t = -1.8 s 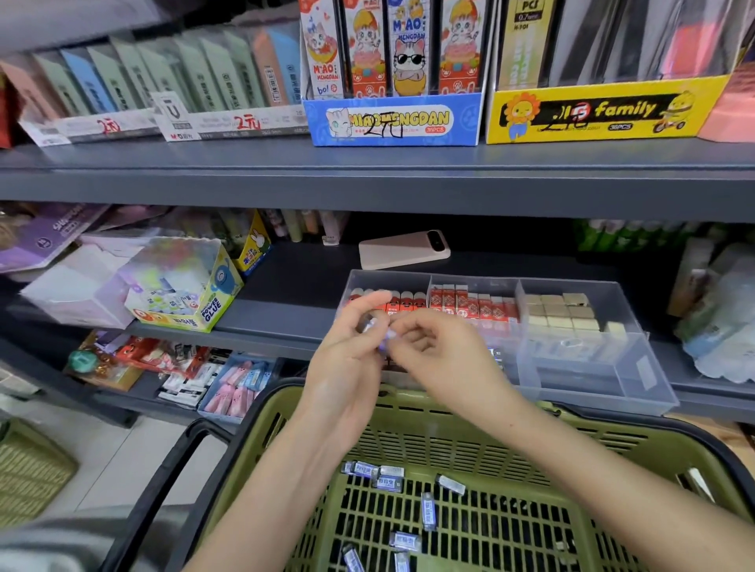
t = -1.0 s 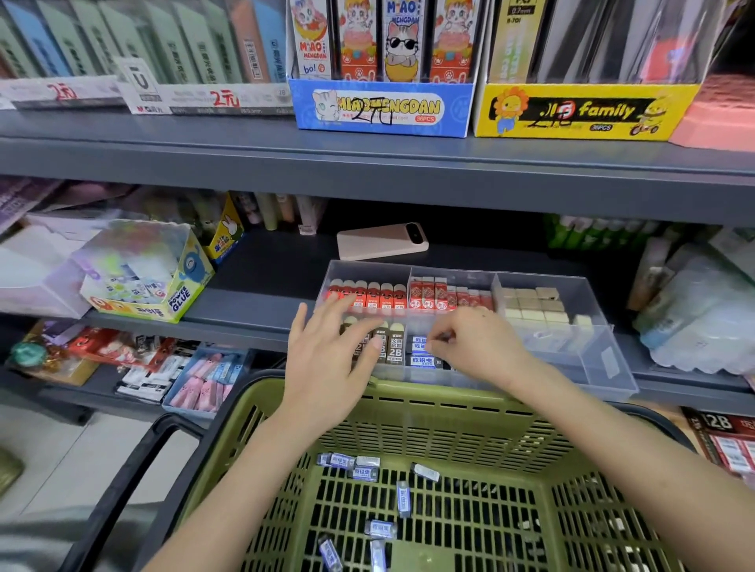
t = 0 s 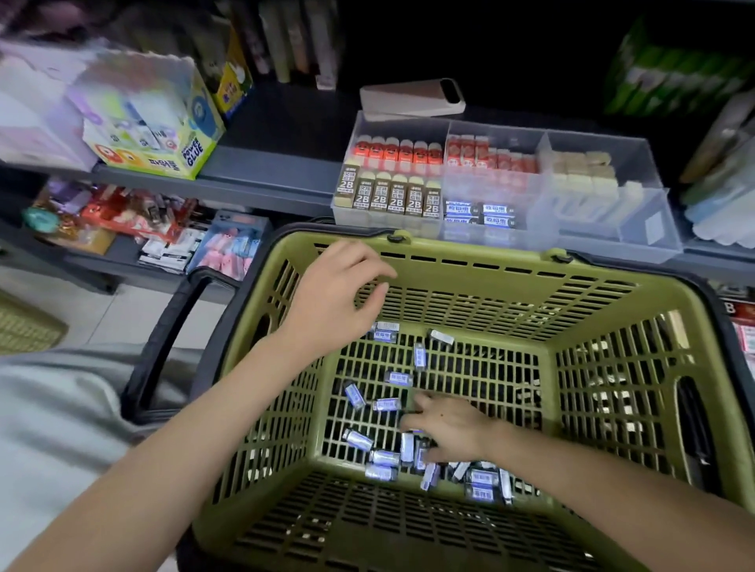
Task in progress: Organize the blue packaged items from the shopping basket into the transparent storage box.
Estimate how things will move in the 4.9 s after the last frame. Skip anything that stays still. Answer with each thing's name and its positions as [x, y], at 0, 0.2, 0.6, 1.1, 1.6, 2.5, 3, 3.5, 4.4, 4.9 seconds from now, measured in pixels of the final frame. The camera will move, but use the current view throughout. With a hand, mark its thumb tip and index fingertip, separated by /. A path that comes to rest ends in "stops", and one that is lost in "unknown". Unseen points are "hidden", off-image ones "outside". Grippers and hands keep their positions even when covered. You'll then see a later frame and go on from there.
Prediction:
blue packaged eraser: [399, 379] [399, 379] [399, 379] [399, 379] [399, 369] [491, 198] [474, 185] [465, 196] [466, 183] [466, 183]
blue packaged eraser: hidden hidden [406, 372] [360, 328] [363, 326] [450, 222] [405, 167] [407, 169] [497, 173] [496, 222]
blue packaged eraser: hidden hidden hidden hidden hidden [406, 243] [369, 195] [370, 197] [431, 195] [419, 198]
blue packaged eraser: hidden hidden hidden [355, 338] [347, 341] [398, 254] [365, 212] [367, 213] [423, 209] [414, 213]
left hand: [384, 282]/[388, 275] [378, 289]/[385, 280] [396, 307]/[395, 317] [378, 312]/[389, 319] [378, 312]/[376, 321] [439, 213]/[442, 236] [388, 157]/[403, 174] [390, 160]/[402, 174] [462, 151]/[475, 169] [443, 157]/[465, 183]
right hand: [421, 453]/[398, 418] [434, 449]/[407, 437] [402, 387]/[394, 365] [409, 353]/[411, 327] [397, 377]/[401, 362] [486, 208]/[465, 180] [477, 176]/[492, 173] [459, 192]/[485, 187] [507, 175]/[509, 165] [501, 220]/[506, 228]

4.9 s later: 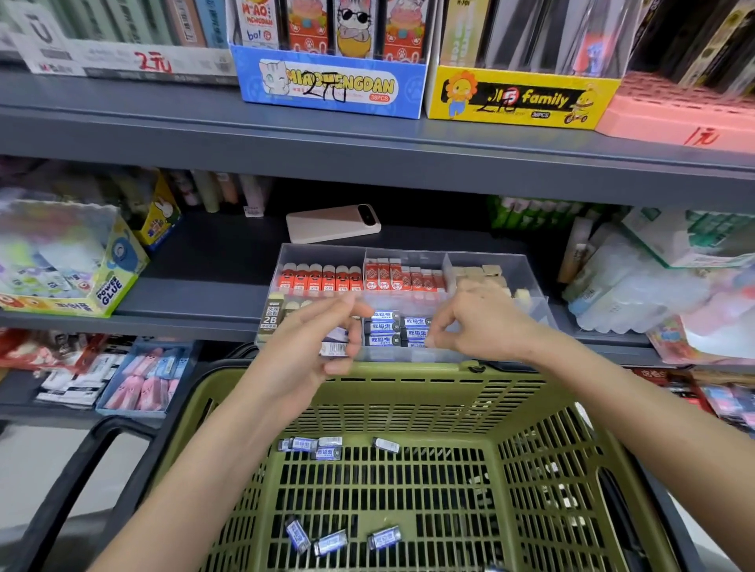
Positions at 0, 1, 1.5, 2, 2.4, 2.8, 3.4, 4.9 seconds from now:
blue packaged eraser: [337, 335] [400, 318] [444, 340] [442, 343] [442, 343] [442, 343] hidden hidden
blue packaged eraser: [334, 349] [367, 357] [348, 357] [345, 350] [369, 343] [418, 332] [418, 339] [416, 323]
left hand: [355, 297]/[378, 316] [364, 284]/[402, 318] [355, 295]/[388, 329] [349, 294]/[383, 322] [356, 282]/[402, 303] [314, 295]/[325, 301] [326, 335]/[320, 318] [361, 462]/[366, 455]
right hand: [420, 334]/[427, 339] [390, 306]/[381, 300] [433, 323]/[435, 320] [429, 308]/[428, 313] [352, 364]/[357, 339] [402, 312]/[405, 312] [401, 327]/[400, 327] outside

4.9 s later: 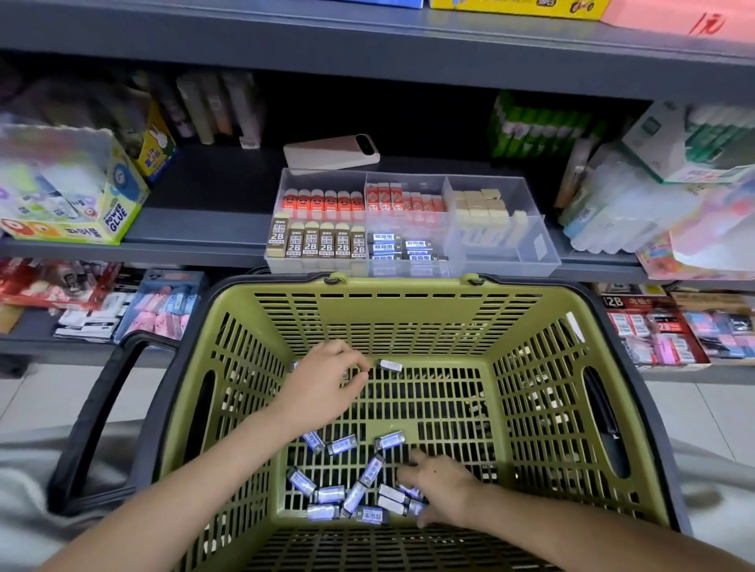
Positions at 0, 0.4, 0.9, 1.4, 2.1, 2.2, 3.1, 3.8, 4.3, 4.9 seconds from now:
blue packaged eraser: hidden hidden hidden hidden [379, 371] [389, 362] [429, 231] [415, 244] stops
blue packaged eraser: hidden hidden hidden hidden hidden [362, 364] [313, 270] [329, 239] [384, 214] [417, 236]
blue packaged eraser: hidden hidden hidden hidden [368, 376] [357, 370] [339, 289] [356, 254] [369, 254] [349, 238]
blue packaged eraser: hidden hidden [370, 407] [339, 403] [360, 382] [350, 377] [327, 305] [347, 274] [360, 263] [341, 248]
blue packaged eraser: hidden hidden [351, 393] [332, 389] [351, 389] [340, 385] [307, 316] [325, 286] [346, 276] [330, 263]
left hand: [367, 370]/[371, 366] [370, 386]/[374, 390] [374, 372]/[390, 394] [354, 392]/[361, 380] [385, 348]/[384, 365] [370, 346]/[368, 359] [338, 266]/[355, 287] [361, 231]/[369, 244] [372, 205]/[389, 217] [349, 192]/[370, 215]
right hand: [420, 508]/[401, 469] [439, 501]/[424, 491] [377, 387]/[361, 351] [399, 465]/[385, 432] [368, 385]/[365, 358] [390, 362]/[386, 348] [440, 226]/[436, 224] [416, 227]/[421, 242] [394, 219]/[394, 220] [421, 229]/[422, 227]

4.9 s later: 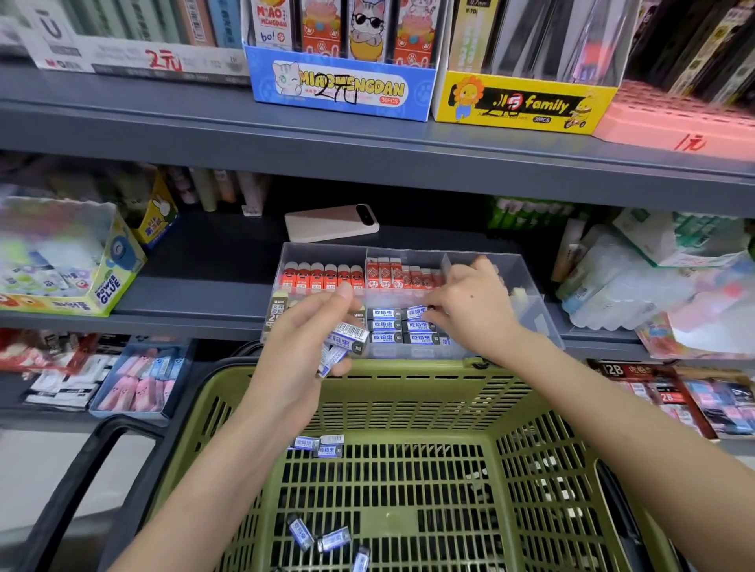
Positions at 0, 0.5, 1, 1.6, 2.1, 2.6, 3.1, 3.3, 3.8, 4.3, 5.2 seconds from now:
blue packaged eraser: [352, 333] [357, 336] [401, 345] [448, 334] [448, 337] hidden hidden hidden hidden hidden [445, 333]
blue packaged eraser: [343, 343] [348, 346] [388, 358] [352, 363] [348, 363] [358, 374] [382, 325] [380, 328] [383, 325] [383, 325] hidden
blue packaged eraser: [330, 360] [337, 365] [338, 359] [339, 353] [335, 353] [341, 363] [302, 356] [305, 347] [331, 331] [392, 298] [383, 311]
left hand: [352, 287]/[373, 308] [357, 289]/[375, 313] [391, 272]/[423, 323] [343, 286]/[380, 328] [333, 288]/[375, 328] [340, 303]/[374, 323] [307, 348]/[329, 314] [315, 348]/[315, 309] [342, 328]/[331, 303] [356, 310]/[357, 291] [336, 379]/[339, 374]
right hand: [421, 305]/[422, 302] [401, 302]/[403, 307] [406, 355]/[367, 329] [436, 315]/[427, 304] [433, 315]/[435, 315] [359, 378]/[362, 357] [376, 336]/[375, 316] [382, 334]/[373, 335] [387, 307]/[379, 315] [403, 307]/[400, 298] [370, 564]/[355, 506]

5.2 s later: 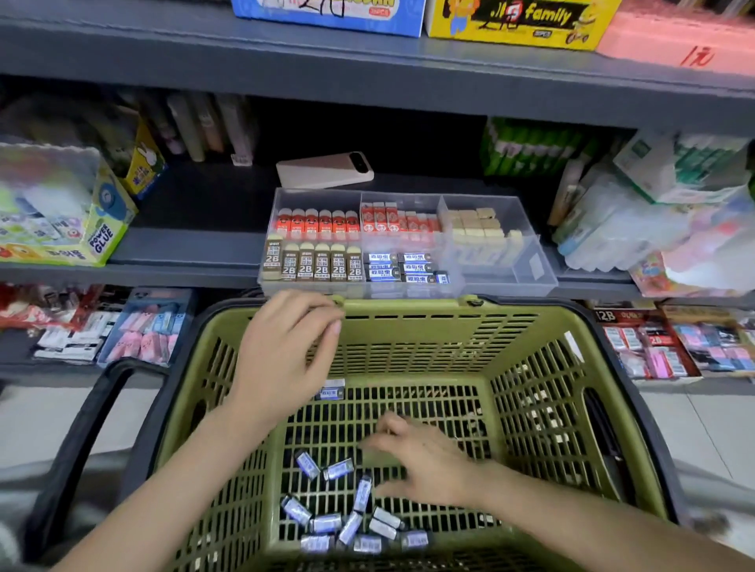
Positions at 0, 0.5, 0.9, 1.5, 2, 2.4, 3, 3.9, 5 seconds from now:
blue packaged eraser: [368, 544] [368, 544] [368, 544] [368, 544] [368, 544] [367, 524] [459, 288] [379, 262] [382, 259]
blue packaged eraser: [414, 539] [414, 539] [414, 539] [407, 542] [355, 436] [342, 414] [353, 326] [302, 238] [409, 242]
blue packaged eraser: hidden hidden [376, 430] [353, 445] [349, 444] [336, 419] [360, 342] [326, 259] [310, 279]
blue packaged eraser: hidden hidden [384, 447] [345, 451] hidden hidden hidden [319, 279] [311, 294]
blue packaged eraser: hidden [377, 507] [372, 449] [340, 457] [340, 454] [330, 425] [342, 368] [313, 292] [306, 307]
left hand: [334, 317]/[337, 315] [361, 372]/[367, 363] [373, 394]/[385, 426] [380, 442]/[384, 437] [378, 421]/[367, 432] [370, 395]/[357, 401] [393, 332]/[375, 345] [341, 221]/[343, 255] [308, 221]/[350, 264]
right hand: [372, 488]/[357, 440] [388, 515]/[356, 479] [369, 472]/[362, 420] [410, 556]/[419, 545] [375, 480]/[372, 455] [372, 530]/[362, 510] [444, 294]/[445, 284] [394, 255]/[378, 259] [398, 249]/[398, 232]

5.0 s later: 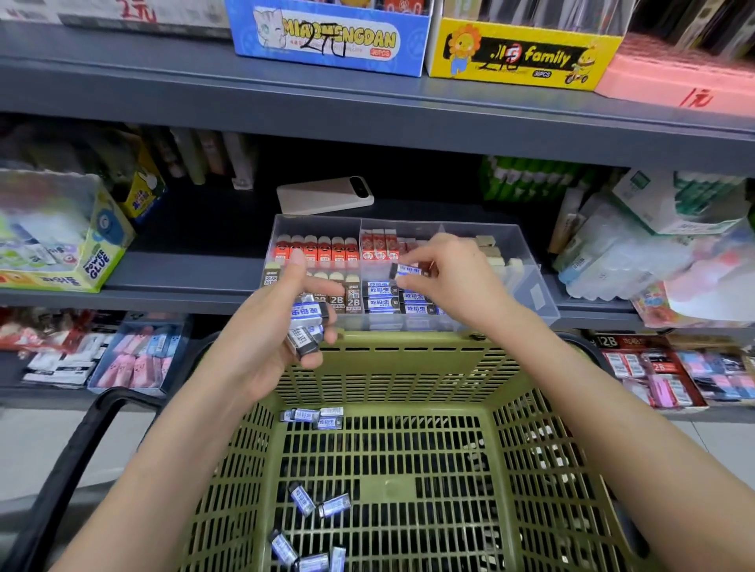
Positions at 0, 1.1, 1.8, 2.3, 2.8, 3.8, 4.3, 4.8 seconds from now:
blue packaged eraser: [307, 311] [313, 313] [400, 266] [410, 286] [414, 286] hidden hidden hidden
blue packaged eraser: [308, 327] [318, 329] [354, 318] [344, 331] [347, 322] [394, 305] [413, 299] [418, 301]
blue packaged eraser: [302, 341] [309, 341] [346, 342] [324, 359] [322, 356] [356, 364] [347, 340] [355, 326]
left hand: [306, 253]/[348, 295] [311, 256]/[351, 293] [353, 268]/[382, 289] [354, 306]/[350, 316] [351, 304]/[362, 298] [386, 299]/[406, 321] [360, 348]/[372, 316] [364, 316]/[362, 311]
right hand: [397, 277]/[397, 259] [390, 268]/[380, 261] [396, 253]/[403, 247] [392, 295]/[422, 304] [411, 277]/[427, 300] [386, 300]/[385, 282] [385, 292]/[393, 288] [401, 273]/[399, 277]

